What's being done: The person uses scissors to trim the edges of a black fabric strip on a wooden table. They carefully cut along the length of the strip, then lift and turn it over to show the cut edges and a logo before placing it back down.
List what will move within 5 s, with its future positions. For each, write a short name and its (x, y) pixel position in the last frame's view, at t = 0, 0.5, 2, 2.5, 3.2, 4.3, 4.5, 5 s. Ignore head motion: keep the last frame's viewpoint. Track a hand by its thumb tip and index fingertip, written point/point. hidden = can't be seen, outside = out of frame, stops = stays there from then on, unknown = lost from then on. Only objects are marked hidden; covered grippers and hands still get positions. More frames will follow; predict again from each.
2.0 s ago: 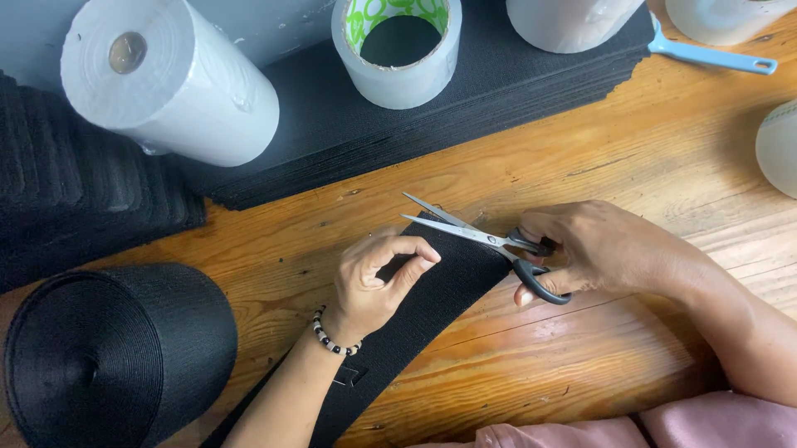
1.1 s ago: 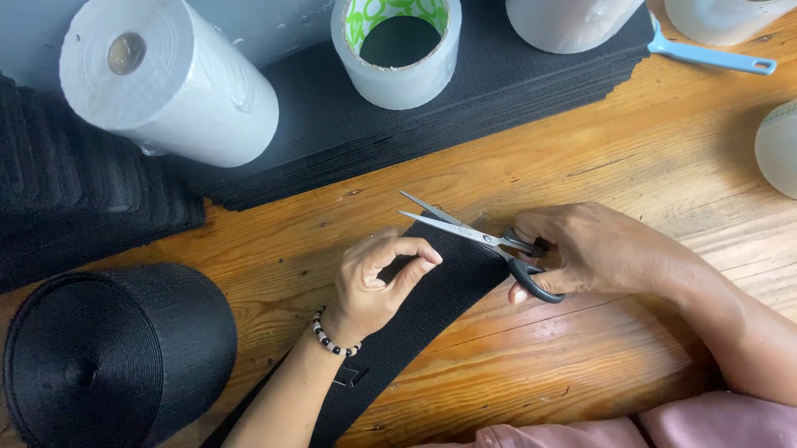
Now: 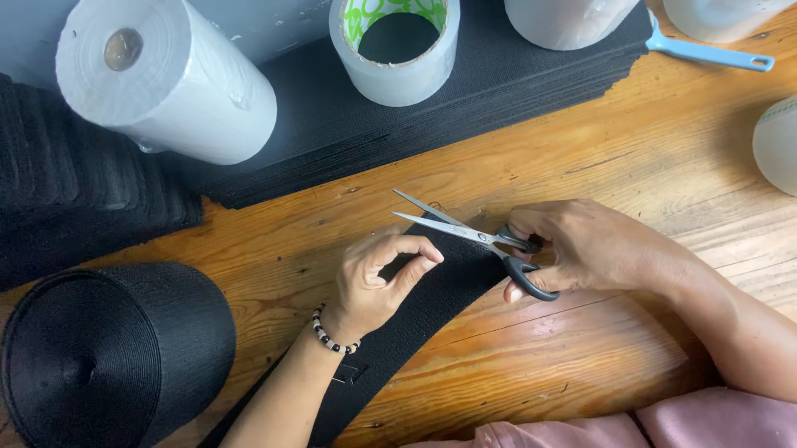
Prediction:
black-handled scissors: (483, 238) (483, 238) (480, 237) (476, 236) (477, 236) (506, 227) (504, 235) (502, 242)
black fabric strip: (391, 325) (391, 325) (391, 325) (392, 327) (391, 328) (370, 310) (362, 306) (364, 306)
left hand: (432, 259)/(435, 256) (432, 258)/(435, 258) (433, 260)/(436, 257) (436, 260)/(438, 257) (436, 259)/(438, 259) (390, 229)/(388, 228) (380, 223)/(377, 223) (382, 224)/(379, 223)
right hand: (507, 300)/(531, 257) (509, 299)/(525, 260) (502, 296)/(522, 259) (497, 298)/(522, 259) (500, 292)/(526, 259) (529, 296)/(553, 259) (528, 305)/(552, 270) (529, 313)/(546, 279)

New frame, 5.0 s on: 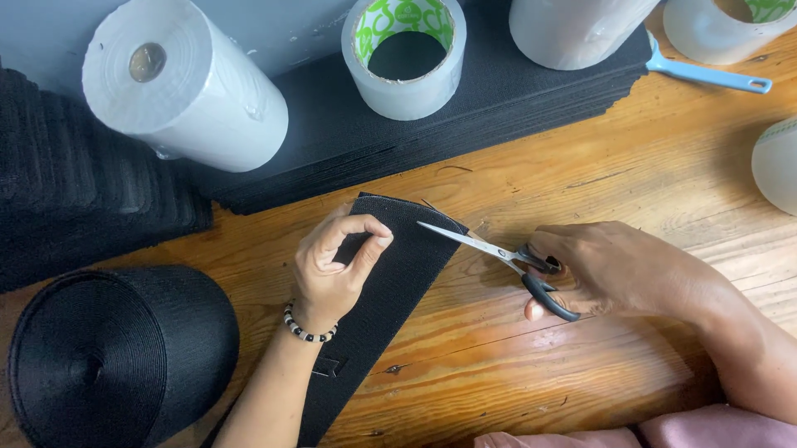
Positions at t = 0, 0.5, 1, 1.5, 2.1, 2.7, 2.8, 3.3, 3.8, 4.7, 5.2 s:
black-handled scissors: (503, 254) (493, 245) (491, 251) (502, 241) (488, 249) (481, 252) (479, 248) (479, 250) (477, 248) (479, 251) hidden
left hand: (386, 233)/(383, 233) (382, 231)/(379, 231) (382, 231)/(379, 231) (393, 233)/(393, 233) (374, 224)/(371, 223) (374, 223)/(373, 223) (376, 225)/(373, 224) (375, 222)/(373, 224) (376, 223)/(374, 223) (376, 224)/(375, 223) (378, 227)/(377, 229)
right hand: (528, 324)/(546, 291) (509, 304)/(526, 291) (502, 313)/(524, 295) (523, 316)/(533, 291) (504, 308)/(516, 297) (486, 313)/(507, 291) (484, 313)/(507, 290) (479, 310)/(506, 293) (484, 307)/(513, 295) (478, 308)/(506, 291) (499, 306)/(523, 289)

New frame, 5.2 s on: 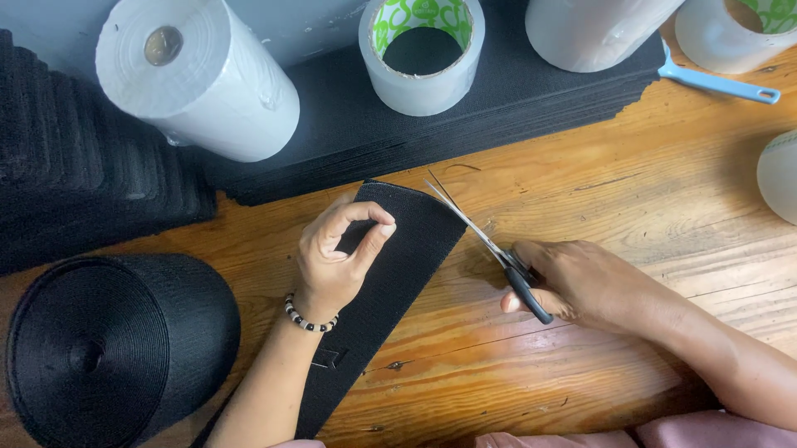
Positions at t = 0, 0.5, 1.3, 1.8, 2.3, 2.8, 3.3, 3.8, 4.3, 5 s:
right hand: (504, 305)/(528, 289) (510, 285)/(514, 291) (514, 320)/(515, 307) (510, 314)/(514, 308) (488, 306)/(522, 301) (488, 304)/(519, 299) (488, 303)/(519, 298) (491, 302)/(521, 299) (498, 300)/(528, 304) (507, 306)/(515, 307)

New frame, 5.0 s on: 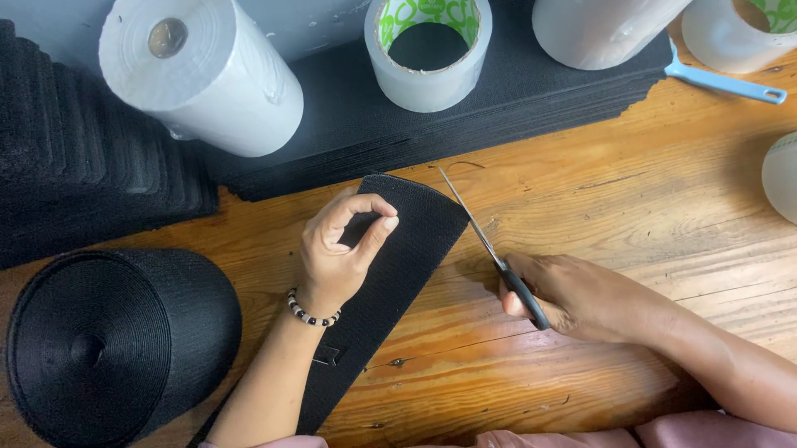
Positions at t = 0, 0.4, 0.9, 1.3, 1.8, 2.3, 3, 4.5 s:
right hand: (509, 304)/(518, 305) (517, 310)/(514, 307) (508, 301)/(522, 297) (511, 305)/(517, 305) (508, 301)/(517, 303) (510, 302)/(520, 303) (493, 297)/(524, 301) (491, 293)/(520, 302)

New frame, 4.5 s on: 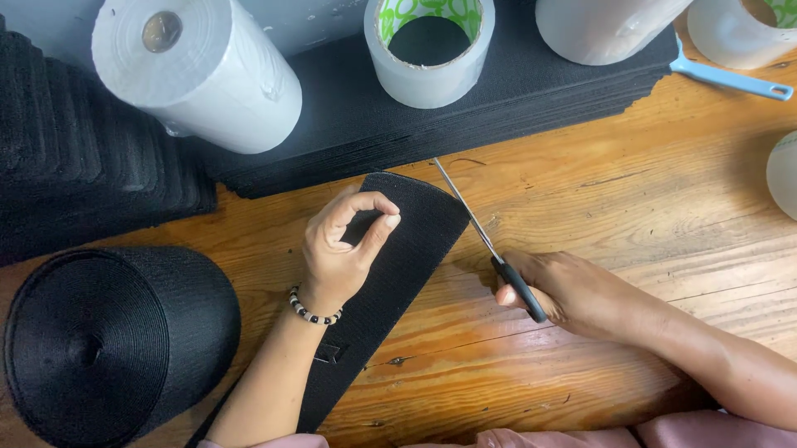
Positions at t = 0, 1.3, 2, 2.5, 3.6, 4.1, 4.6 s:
right hand: (492, 291)/(521, 300) (489, 303)/(517, 311) (485, 299)/(507, 310) (477, 304)/(500, 307) (481, 300)/(510, 293) (484, 295)/(507, 290) (534, 290)/(553, 292)

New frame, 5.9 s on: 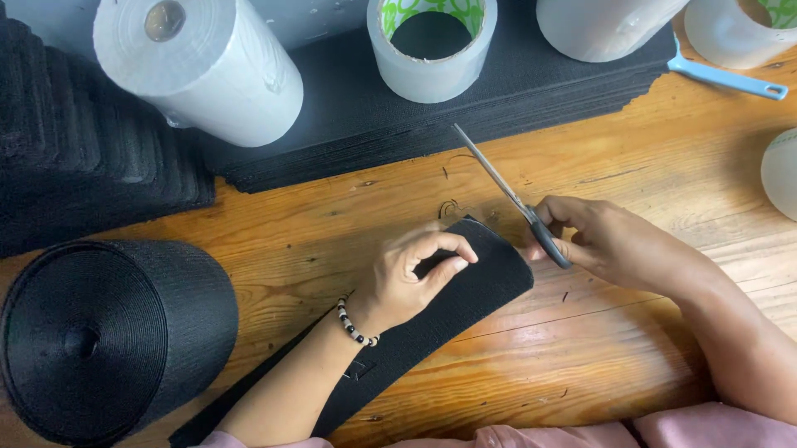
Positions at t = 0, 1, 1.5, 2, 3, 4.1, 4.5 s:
right hand: (535, 242)/(536, 252) (568, 301)/(578, 264) (571, 285)/(586, 245) (573, 286)/(580, 247) (566, 278)/(578, 258) (577, 295)/(587, 262) (577, 295)/(586, 262)

